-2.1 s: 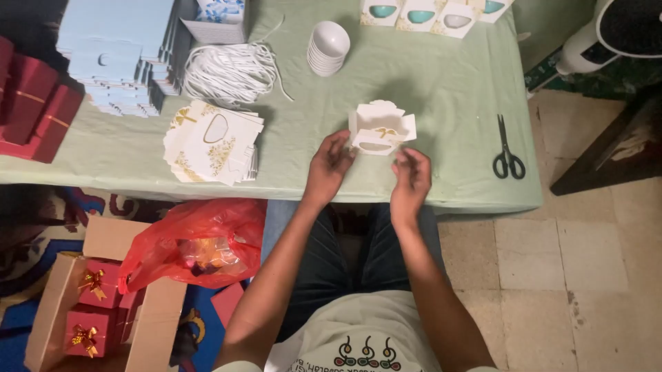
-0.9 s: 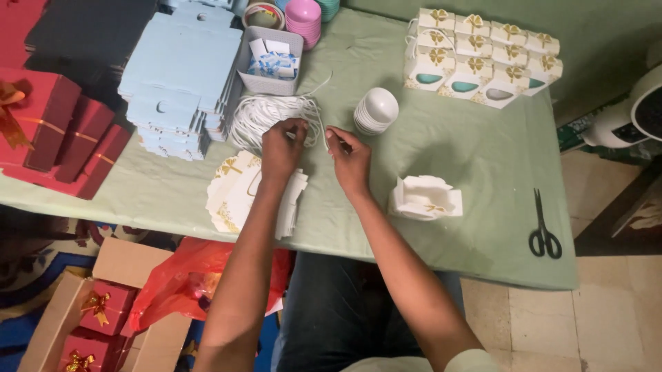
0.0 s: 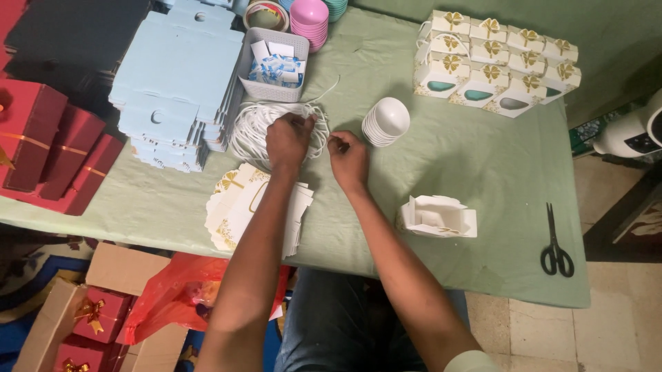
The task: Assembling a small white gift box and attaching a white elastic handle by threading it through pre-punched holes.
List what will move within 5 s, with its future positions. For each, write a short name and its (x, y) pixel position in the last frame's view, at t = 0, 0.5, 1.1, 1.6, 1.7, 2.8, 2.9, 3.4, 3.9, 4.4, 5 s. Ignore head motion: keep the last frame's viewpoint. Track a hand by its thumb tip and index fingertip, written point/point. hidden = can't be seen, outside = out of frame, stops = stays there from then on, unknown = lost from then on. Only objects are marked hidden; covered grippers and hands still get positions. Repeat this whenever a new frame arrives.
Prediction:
small white gift box with gold trim: (438, 217) (438, 217) (438, 217) (438, 217) (438, 217) (438, 217) (438, 217) (438, 217) (438, 217) (426, 211) (411, 216)
white elastic cord: (325, 131) (322, 135) (329, 136) (333, 138) (335, 140) (328, 147) (328, 147) (344, 156) (369, 222) (351, 234) (358, 246)
left hand: (311, 119)/(303, 123) (305, 118)/(305, 118) (323, 137)/(324, 131) (316, 154)/(319, 148) (318, 153)/(320, 147) (311, 150)/(318, 150) (308, 146)/(317, 147) (344, 149)/(365, 139) (377, 195)/(388, 196) (396, 221)/(401, 219) (420, 238)/(426, 234)
right hand: (330, 138)/(329, 133) (331, 137)/(329, 130) (335, 129)/(336, 122) (354, 134)/(357, 130) (344, 149)/(361, 137) (346, 150)/(341, 150) (343, 151)/(339, 150) (366, 158)/(363, 152) (409, 231)/(442, 224) (416, 235)/(430, 235) (447, 237)/(435, 233)

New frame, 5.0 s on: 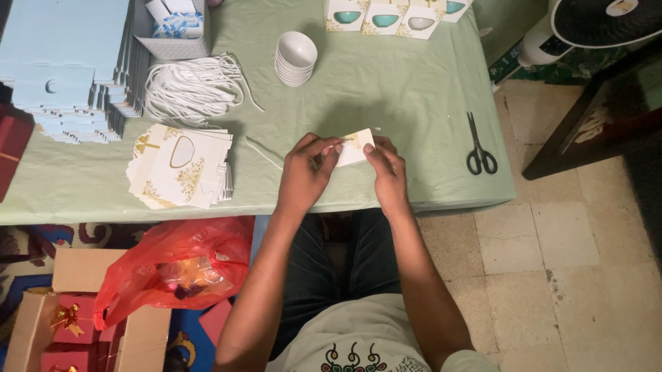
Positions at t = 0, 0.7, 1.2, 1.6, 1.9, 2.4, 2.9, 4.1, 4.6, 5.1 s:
left hand: (336, 148)/(342, 143) (334, 156)/(335, 153) (331, 155)/(333, 156) (339, 159)/(337, 158) (343, 160)/(339, 156) (349, 161)/(353, 154) (331, 157)/(341, 140) (338, 153)/(346, 150) (336, 154)/(339, 149) (331, 154)/(333, 150)
right hand: (363, 144)/(355, 144) (345, 162)/(341, 157) (344, 155)/(343, 148) (351, 152)/(347, 145) (352, 155)/(349, 147) (355, 154)/(353, 147) (337, 158)/(345, 151) (354, 152)/(348, 147) (348, 152)/(342, 155) (359, 156)/(340, 157)

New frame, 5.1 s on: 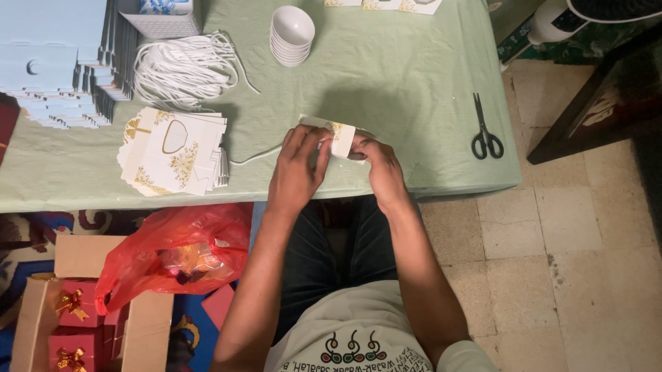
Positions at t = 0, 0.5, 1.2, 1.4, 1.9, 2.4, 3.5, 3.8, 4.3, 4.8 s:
small white gift box with gold trim: (337, 139) (332, 142) (325, 140) (324, 141) (325, 141) (326, 141) (326, 135) (334, 137) stops
white elastic cord: (276, 151) (304, 141) (297, 136) (297, 139) (295, 146) (295, 143) (290, 150) (326, 141) (330, 137) (337, 135)
left hand: (328, 141)/(331, 136) (324, 141)/(324, 138) (315, 137)/(319, 131) (313, 138)/(318, 133) (314, 143)/(319, 139) (315, 140)/(320, 135) (307, 137)/(305, 139) (307, 139)/(308, 146) (319, 143)/(325, 140) (324, 144)/(331, 137)
right hand: (358, 142)/(339, 143) (339, 148)/(327, 143) (333, 147)/(321, 142) (326, 144)/(315, 138) (326, 142)/(315, 130) (326, 141)/(317, 136) (331, 144)/(326, 142) (339, 144)/(335, 142) (341, 139)/(337, 135) (342, 131)/(334, 129)

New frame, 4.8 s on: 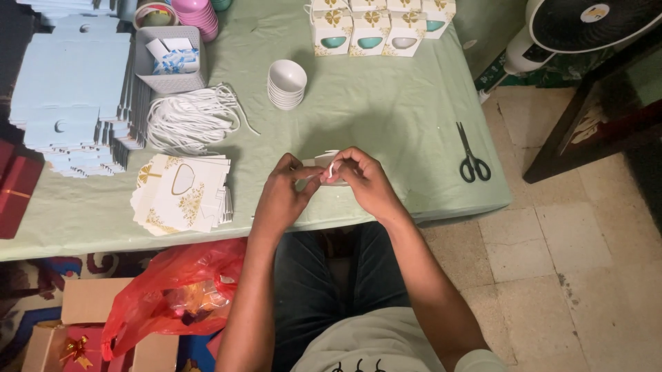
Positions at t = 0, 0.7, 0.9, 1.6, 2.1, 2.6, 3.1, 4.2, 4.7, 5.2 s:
small white gift box with gold trim: (327, 168) (322, 172) (323, 172) (333, 169) (333, 166) (331, 165) (333, 163) (334, 159) (337, 162) (339, 158)
white elastic cord: (330, 169) (325, 189) (326, 188) (321, 179) (318, 179) (317, 177) (315, 174) (317, 174) (320, 177) (323, 169)
left hand: (319, 178)/(325, 172) (309, 172)/(306, 178) (319, 171)/(310, 178) (321, 180)/(320, 178) (318, 182)/(315, 181) (317, 185)/(313, 176) (316, 182)/(310, 183) (321, 184)/(315, 177) stops
right hand: (334, 166)/(327, 164) (330, 190)/(319, 171) (327, 193)/(319, 174) (328, 180)/(329, 173) (328, 183)/(324, 177) (327, 180)/(321, 175) (321, 180)/(320, 169) (323, 187)/(320, 180) (328, 186)/(327, 179) (331, 179)/(335, 171)

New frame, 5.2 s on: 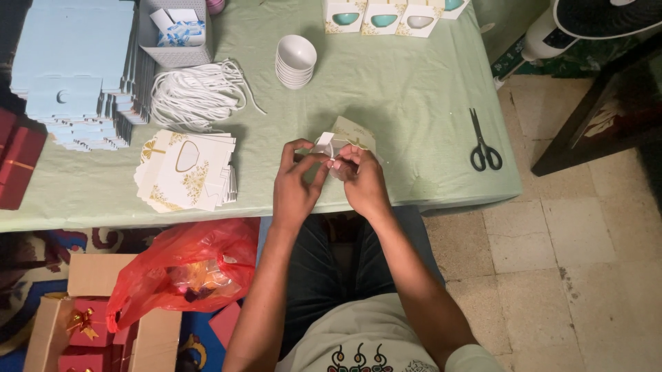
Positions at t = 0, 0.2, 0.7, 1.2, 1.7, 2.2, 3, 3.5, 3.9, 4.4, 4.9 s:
right hand: (339, 162)/(343, 154) (338, 162)/(343, 154) (331, 160)/(336, 152) (328, 163)/(325, 156) (331, 164)/(325, 157) (329, 164)/(329, 157) (329, 163)/(329, 154) (330, 162)/(326, 156) (328, 163)/(324, 156) (325, 162)/(324, 155) (327, 165)/(330, 158)

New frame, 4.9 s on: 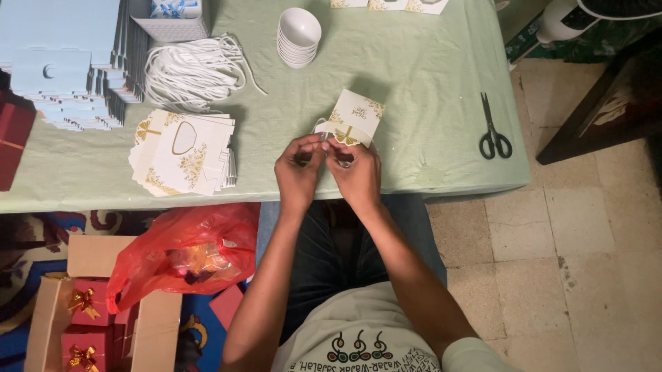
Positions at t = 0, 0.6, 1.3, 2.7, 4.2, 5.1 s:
small white gift box with gold trim: (354, 119) (352, 123) (350, 122) (347, 122) (363, 99) (351, 121)
white elastic cord: (322, 132) (319, 141) (322, 135) (314, 130) (326, 133) (319, 172)
left hand: (327, 144)/(322, 135) (315, 142)/(297, 142) (324, 145)/(327, 142) (320, 149)/(321, 150) (322, 138)/(325, 139) (336, 145)/(322, 111)
right hand: (329, 149)/(333, 142) (330, 154)/(330, 146) (337, 145)/(332, 136) (336, 155)/(333, 151) (350, 132)/(364, 129) (378, 133)/(386, 100)

